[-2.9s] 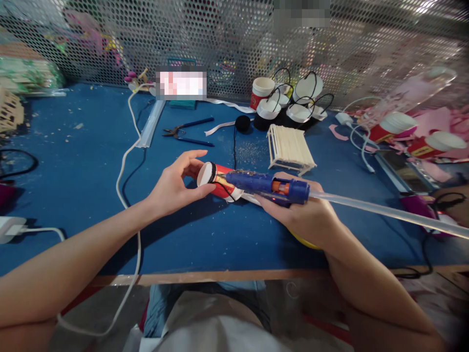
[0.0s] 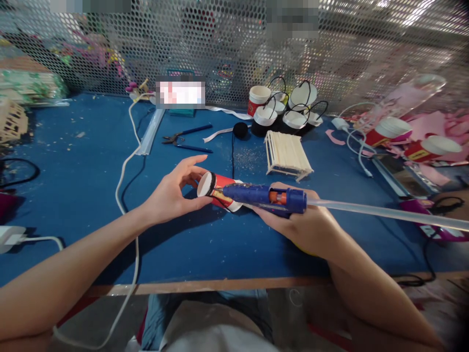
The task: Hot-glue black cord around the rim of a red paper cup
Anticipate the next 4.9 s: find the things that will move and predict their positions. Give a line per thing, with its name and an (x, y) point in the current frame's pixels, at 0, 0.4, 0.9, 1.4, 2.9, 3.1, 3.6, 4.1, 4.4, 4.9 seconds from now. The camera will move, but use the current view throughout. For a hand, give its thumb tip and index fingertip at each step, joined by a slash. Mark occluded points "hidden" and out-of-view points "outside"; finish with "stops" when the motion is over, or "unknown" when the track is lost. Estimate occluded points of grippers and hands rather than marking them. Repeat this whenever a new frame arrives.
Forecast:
red paper cup: (220, 191) (219, 191) (226, 194) (223, 187) (214, 170) (212, 169) (226, 196) (232, 207) (233, 210) (235, 214)
blue hot glue gun: (264, 198) (266, 195) (268, 184) (275, 163) (294, 154) stops
black cord: (224, 203) (224, 203) (224, 203) (224, 203) (214, 189) (212, 192) (232, 192) stops
left hand: (212, 200)/(209, 161) (212, 199)/(208, 159) (210, 206)/(214, 162) (212, 202)/(209, 160) (203, 183)/(189, 146) (204, 183)/(190, 146) (215, 206)/(213, 168) (218, 215)/(220, 176) (218, 217)/(222, 178) (215, 223)/(225, 180)
right hand: (262, 203)/(261, 210) (260, 203)/(262, 210) (257, 196)/(258, 200) (267, 181)/(273, 183) (217, 200)/(214, 185) (216, 206)/(214, 207) (248, 183)/(240, 188) (245, 179)/(240, 184) (242, 179)/(237, 185) (237, 186)/(233, 193)

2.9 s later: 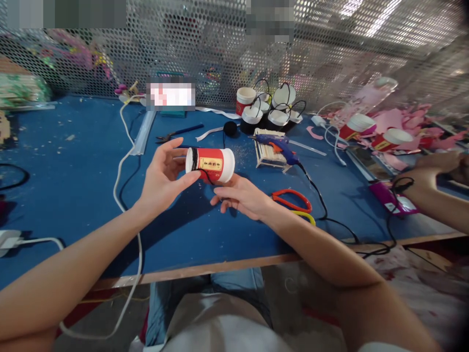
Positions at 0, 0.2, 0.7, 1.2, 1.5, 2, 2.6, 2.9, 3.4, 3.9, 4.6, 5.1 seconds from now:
red paper cup: (210, 163) (207, 163) (221, 187) (227, 196) (228, 198) (230, 201) (231, 204) (231, 205) (226, 200) stops
black cord: (210, 180) (209, 182) (227, 178) (230, 177) (228, 179) (227, 181) (228, 184) (228, 184) (225, 184) (220, 186) stops
left hand: (200, 175)/(185, 143) (201, 176)/(186, 142) (212, 196)/(208, 162) (216, 203)/(215, 169) (215, 205)/(217, 170) (213, 211)/(220, 172) (213, 214)/(225, 174) (213, 214)/(225, 177) (219, 214)/(223, 174) (222, 208)/(220, 175) (222, 208)/(221, 175) (219, 204)/(220, 175)
right hand: (213, 191)/(210, 178) (213, 196)/(211, 198) (240, 172)/(234, 176) (238, 169)/(233, 174) (235, 170)/(231, 176) (230, 177)/(227, 183) (229, 179)/(232, 186) (230, 178)/(233, 187) (228, 178)/(230, 182) (225, 183)/(224, 188) stops

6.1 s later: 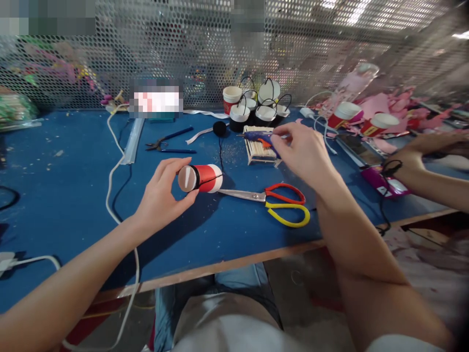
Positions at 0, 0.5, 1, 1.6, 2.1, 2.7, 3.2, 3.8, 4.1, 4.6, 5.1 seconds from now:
red paper cup: (202, 178) (200, 175) (204, 178) (204, 179) (204, 179) (205, 181) (207, 183) (209, 185) (209, 186) (207, 182) (207, 180)
blue hot glue gun: (265, 139) (268, 134) (254, 153) (241, 181) (241, 182) (244, 182) (247, 180) (248, 175) (245, 172) (245, 183) (241, 189)
right hand: (271, 143)/(268, 142) (273, 146)/(275, 140) (244, 169)/(246, 166) (233, 191)/(239, 190) (233, 192)/(239, 190) (238, 189)/(241, 194) (239, 189)/(242, 193) (238, 185)/(241, 190) (237, 181)/(235, 183) (238, 191)/(242, 196) (235, 197)/(245, 199)

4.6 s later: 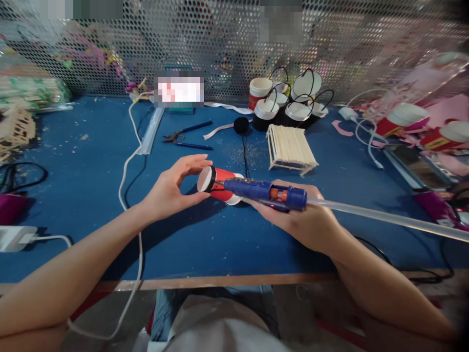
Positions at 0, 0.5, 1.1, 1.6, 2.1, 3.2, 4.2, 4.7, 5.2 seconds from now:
red paper cup: (221, 185) (221, 182) (222, 189) (223, 189) (221, 187) (222, 190) (218, 181) (216, 184) (219, 204)
blue hot glue gun: (266, 194) (261, 200) (268, 184) (268, 186) (264, 196) (263, 181) (292, 138) (298, 147) (298, 147)
black cord: (221, 191) (221, 191) (221, 191) (221, 191) (221, 191) (221, 191) (221, 191) (227, 183) (227, 190)
left hand: (208, 197)/(209, 157) (208, 195)/(207, 155) (205, 201)/(212, 162) (206, 201)/(212, 161) (207, 198)/(207, 158) (205, 202)/(213, 162) (205, 190)/(202, 155) (202, 190)/(202, 154) (206, 204)/(213, 172)
right hand: (256, 201)/(260, 208) (252, 207)/(263, 212) (256, 193)/(259, 196) (255, 196)/(262, 201) (253, 206)/(267, 211) (252, 191)/(255, 193) (290, 140)/(301, 152) (241, 172)/(236, 168) (242, 185)/(243, 192)

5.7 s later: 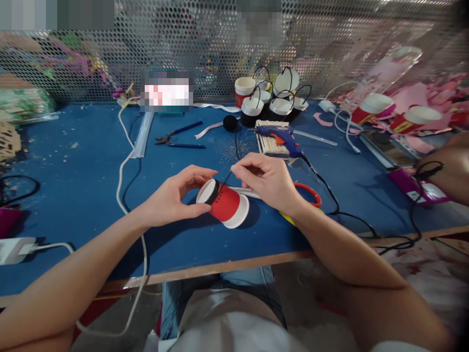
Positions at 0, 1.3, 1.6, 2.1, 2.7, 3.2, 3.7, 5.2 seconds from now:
red paper cup: (224, 203) (232, 207) (228, 202) (223, 196) (223, 195) (223, 193) (212, 179) (217, 163)
blue hot glue gun: (280, 138) (280, 138) (280, 138) (280, 138) (280, 138) (280, 138) (280, 138) (256, 153)
black cord: (226, 179) (225, 185) (225, 182) (220, 182) (219, 180) (221, 184) (238, 133) (238, 133)
left hand: (210, 208)/(217, 175) (212, 216)/(224, 180) (215, 216)/(222, 176) (223, 207)/(221, 172) (216, 203)/(218, 170) (210, 200)/(214, 171) (201, 190)/(205, 164) (208, 172)/(205, 147)
right hand: (233, 168)/(235, 177) (227, 178)/(231, 186) (228, 177)/(232, 183) (224, 182)/(227, 187) (223, 182)/(225, 185) (229, 177)/(230, 182) (295, 127)/(286, 126) (251, 171)/(252, 171)

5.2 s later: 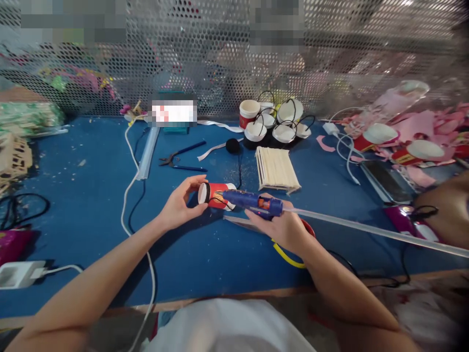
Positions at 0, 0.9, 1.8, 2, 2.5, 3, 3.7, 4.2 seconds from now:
red paper cup: (217, 196) (218, 196) (218, 199) (218, 197) (218, 202) stops
blue hot glue gun: (254, 202) (248, 209) (250, 208) (247, 212) (251, 208) stops
left hand: (208, 205)/(207, 178) (208, 207)/(207, 179) (205, 210)/(209, 183) (206, 210)/(208, 181) (204, 214)/(210, 184) (201, 216)/(210, 185) (201, 216)/(212, 188) (203, 216)/(207, 179)
right hand: (248, 211)/(249, 210) (248, 217)/(250, 220) (247, 218)/(250, 218) (248, 219)/(248, 220) (248, 217)/(252, 216) (249, 216)/(251, 216) (249, 213)/(250, 215) (249, 216)/(256, 219)

